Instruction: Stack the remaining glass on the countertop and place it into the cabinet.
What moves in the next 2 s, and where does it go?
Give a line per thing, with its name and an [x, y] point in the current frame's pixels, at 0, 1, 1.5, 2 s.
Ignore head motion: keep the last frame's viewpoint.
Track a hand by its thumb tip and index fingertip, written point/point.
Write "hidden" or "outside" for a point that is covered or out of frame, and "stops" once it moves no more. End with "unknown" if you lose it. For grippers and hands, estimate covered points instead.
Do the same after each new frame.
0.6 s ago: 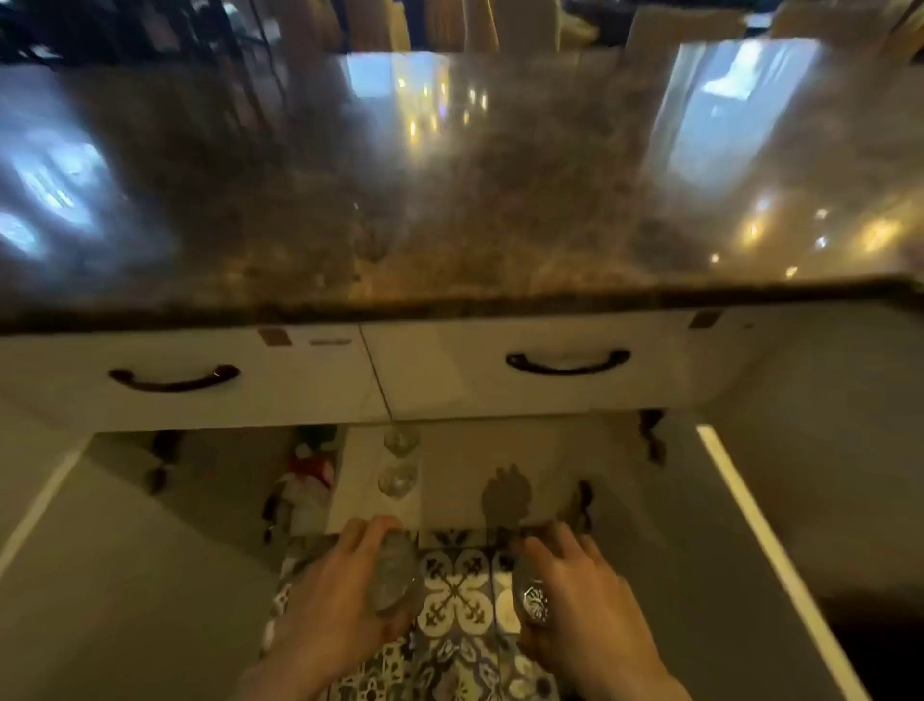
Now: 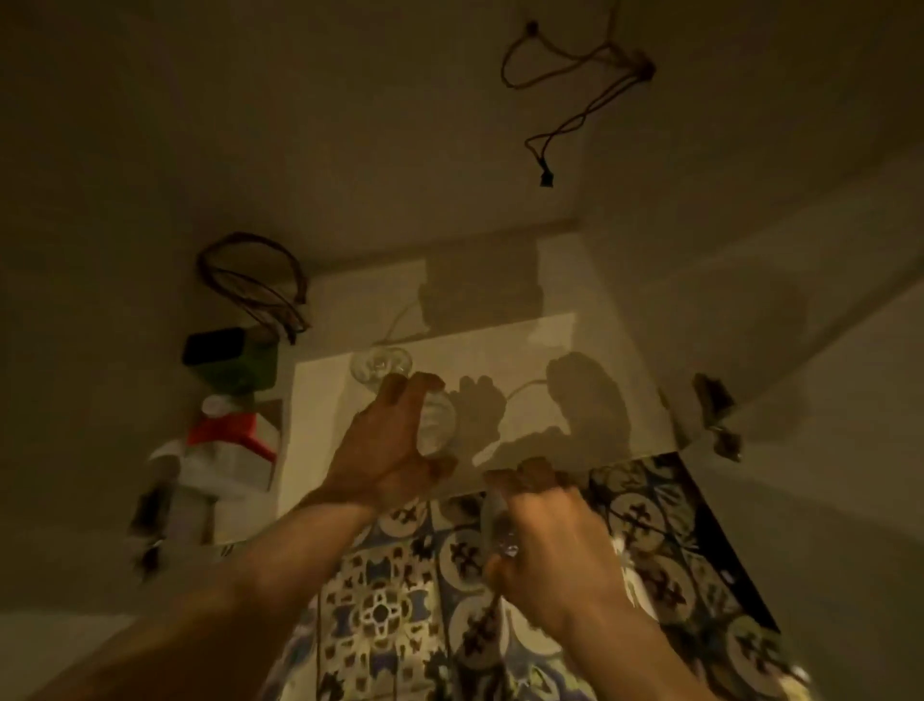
clear drinking glass: [432, 421] [439, 338] [434, 333] [430, 335]
clear drinking glass: [505, 536] hidden hidden [436, 413]
left hand: [457, 466]/[443, 384] [450, 365]/[439, 309] [449, 361]/[435, 308] [447, 345]/[428, 299]

